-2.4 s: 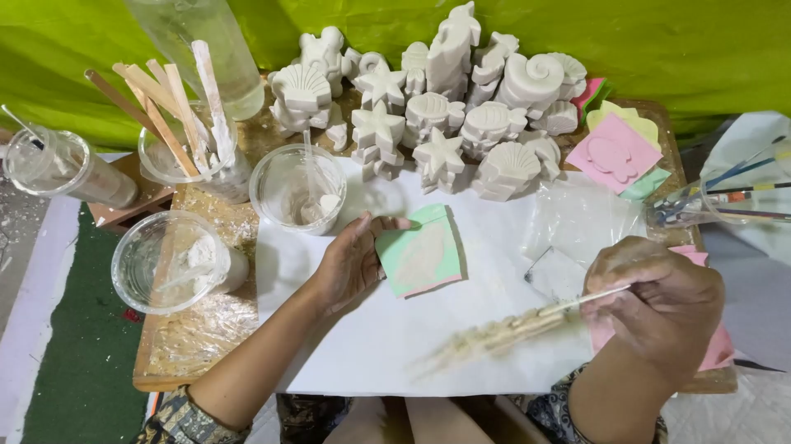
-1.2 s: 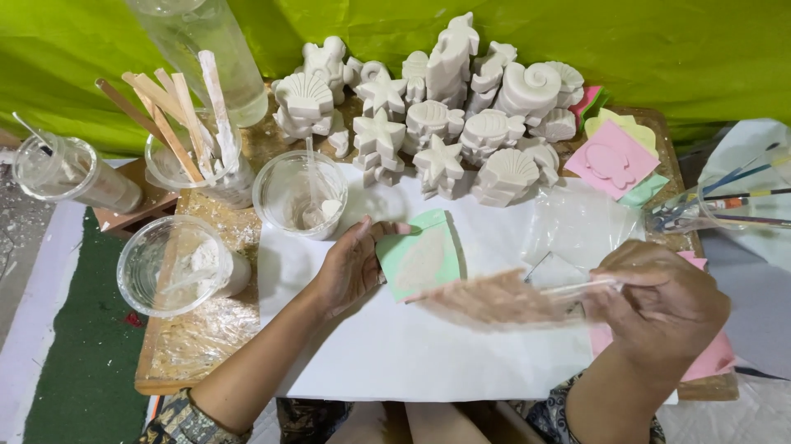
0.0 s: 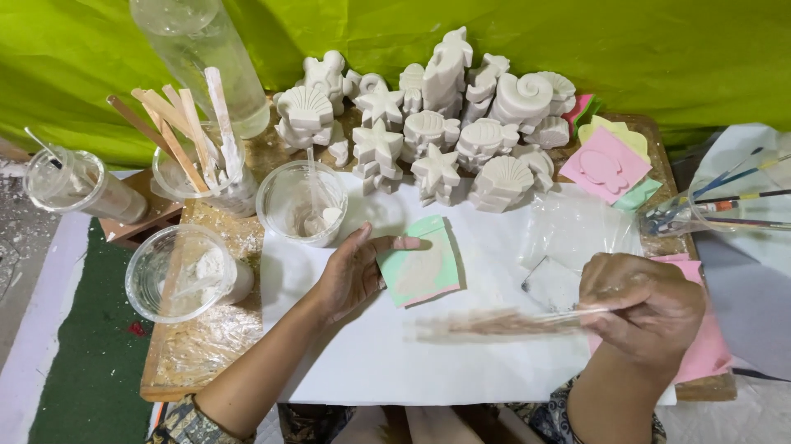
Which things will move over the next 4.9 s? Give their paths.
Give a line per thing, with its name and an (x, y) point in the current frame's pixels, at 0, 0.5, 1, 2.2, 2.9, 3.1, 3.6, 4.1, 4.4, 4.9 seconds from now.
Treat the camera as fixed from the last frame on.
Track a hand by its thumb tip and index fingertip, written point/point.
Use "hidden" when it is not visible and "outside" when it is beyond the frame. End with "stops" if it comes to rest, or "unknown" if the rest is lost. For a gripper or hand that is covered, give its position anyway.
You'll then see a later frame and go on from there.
wooden popsicle-stick hand fan: (501, 324) (502, 323) (490, 290) (507, 263) (496, 321) (500, 367) (498, 355) (499, 387) (485, 313) (499, 371)
left hand: (368, 222)/(424, 245) (368, 223)/(414, 234) stops
right hand: (584, 320)/(591, 298) (580, 322)/(587, 302) (578, 317)/(591, 304) (585, 271)/(603, 263) (586, 297)/(604, 286) (583, 321)/(593, 297) (576, 314)/(595, 291) (585, 319)/(600, 292) (569, 282)/(587, 269) (586, 314)/(601, 293)

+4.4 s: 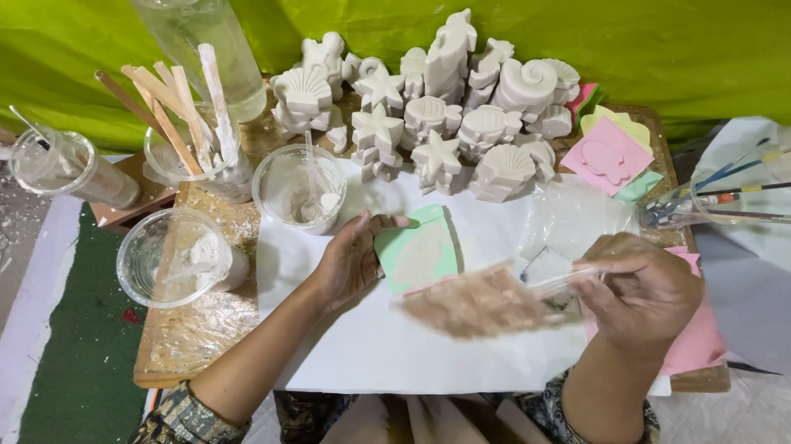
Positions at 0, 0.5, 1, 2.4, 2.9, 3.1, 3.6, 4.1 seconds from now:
wooden popsicle-stick hand fan: (484, 303) (499, 361) (497, 373) (493, 251) (489, 287) (497, 344) (489, 322) (495, 243)
right hand: (571, 272)/(589, 260) (588, 305)/(604, 284) (588, 312)/(594, 289) (586, 236)/(598, 241) (582, 253)/(595, 249) (585, 286)/(587, 266) (592, 287)/(597, 276) (581, 262)/(593, 254)

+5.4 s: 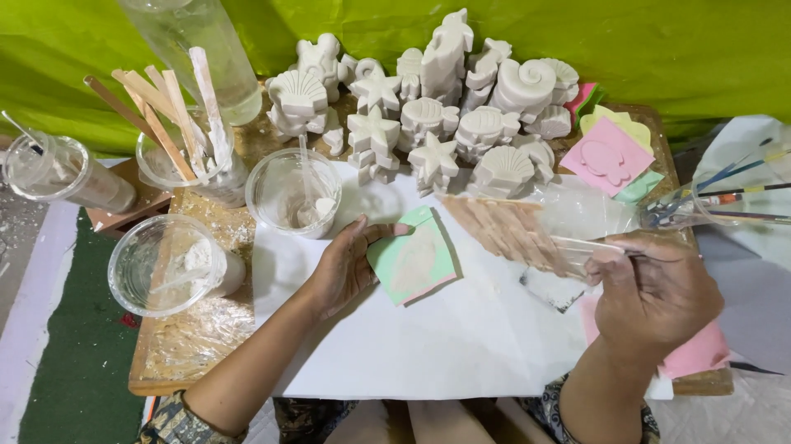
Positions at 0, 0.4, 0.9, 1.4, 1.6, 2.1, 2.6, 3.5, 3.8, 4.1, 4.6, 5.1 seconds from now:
wooden popsicle-stick hand fan: (509, 232) (494, 353) (492, 362) (488, 360) (482, 271) (517, 224) (517, 226) (523, 225) (515, 230) (501, 239) (514, 231) (498, 241)
left hand: (363, 216)/(409, 231) (363, 216)/(408, 231) (362, 215)/(408, 230) (363, 215)/(409, 231) (363, 216)/(409, 231) (363, 216)/(410, 231) (363, 216)/(408, 230) (362, 216)/(402, 228) (363, 216)/(399, 227) (364, 215)/(398, 224) (357, 212)/(387, 222) (360, 213)/(384, 219)
right hand: (612, 239)/(624, 243) (584, 288)/(586, 265) (588, 298)/(593, 278) (578, 308)/(588, 285) (571, 293)/(585, 270) (583, 249)/(606, 250) (576, 240)/(602, 246) (576, 239)/(598, 242) (573, 246)/(594, 247) (581, 261)/(599, 260) (576, 242)/(601, 244) (584, 240)/(608, 242)

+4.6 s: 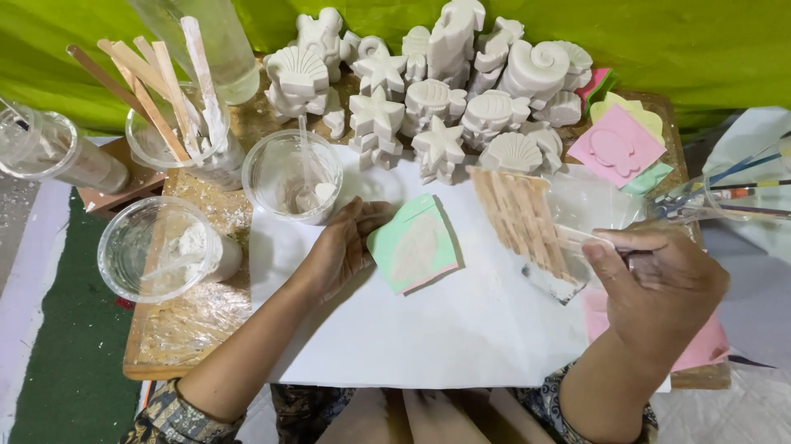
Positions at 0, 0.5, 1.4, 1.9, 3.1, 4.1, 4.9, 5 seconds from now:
wooden popsicle-stick hand fan: (522, 222) (505, 232) (499, 234) (537, 194) (481, 274) (520, 211) (522, 213) (482, 266)
left hand: (358, 198)/(389, 209) (362, 199)/(387, 206) (360, 201)/(387, 208) (361, 201)/(389, 207) (362, 198)/(409, 212) stops
right hand: (586, 235)/(612, 237) (594, 233)/(620, 236) (580, 266)/(609, 251) (605, 232)/(632, 233) (590, 280)/(611, 266) (582, 240)/(604, 242) (589, 231)/(616, 237) (582, 279)/(599, 270)

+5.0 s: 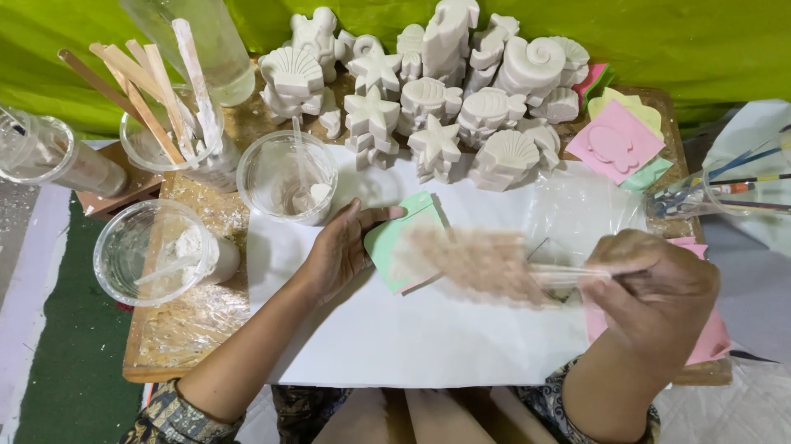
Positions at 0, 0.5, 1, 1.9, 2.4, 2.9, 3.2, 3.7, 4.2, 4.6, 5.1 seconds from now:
wooden popsicle-stick hand fan: (480, 265) (529, 209) (498, 228) (525, 204) (485, 303) (487, 341) (485, 316) (520, 266) (480, 314) (474, 290) (487, 383)
right hand: (580, 277)/(597, 268) (581, 238)/(607, 245) (582, 236)/(600, 243) (580, 240)/(604, 244) (583, 266)/(601, 256) (585, 298)/(590, 270) (596, 248)/(599, 253) (651, 243)/(652, 216) (592, 275)/(602, 257) (587, 251)/(613, 238) (605, 301)/(613, 279)

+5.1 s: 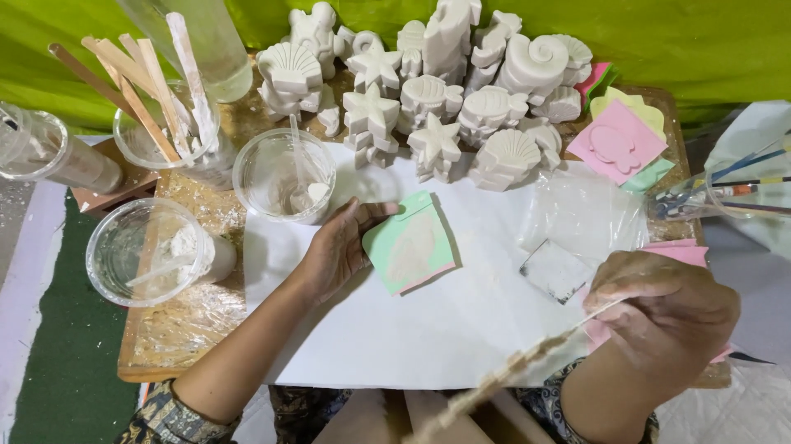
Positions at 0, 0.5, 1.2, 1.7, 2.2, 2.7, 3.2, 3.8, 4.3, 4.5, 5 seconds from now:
wooden popsicle-stick hand fan: (488, 387) (486, 237) (474, 279) (471, 342) (501, 226) (497, 230) (482, 345) (484, 327) (465, 306) (524, 206) (486, 336)
right hand: (609, 305)/(617, 283) (583, 286)/(603, 268) (577, 266)/(601, 259) (578, 311)/(592, 287) (570, 271)/(595, 259) (580, 239)/(604, 243) (577, 294)/(591, 270) (573, 280)/(590, 269) (576, 302)/(587, 283) (592, 225)/(610, 231) (585, 286)/(599, 265)

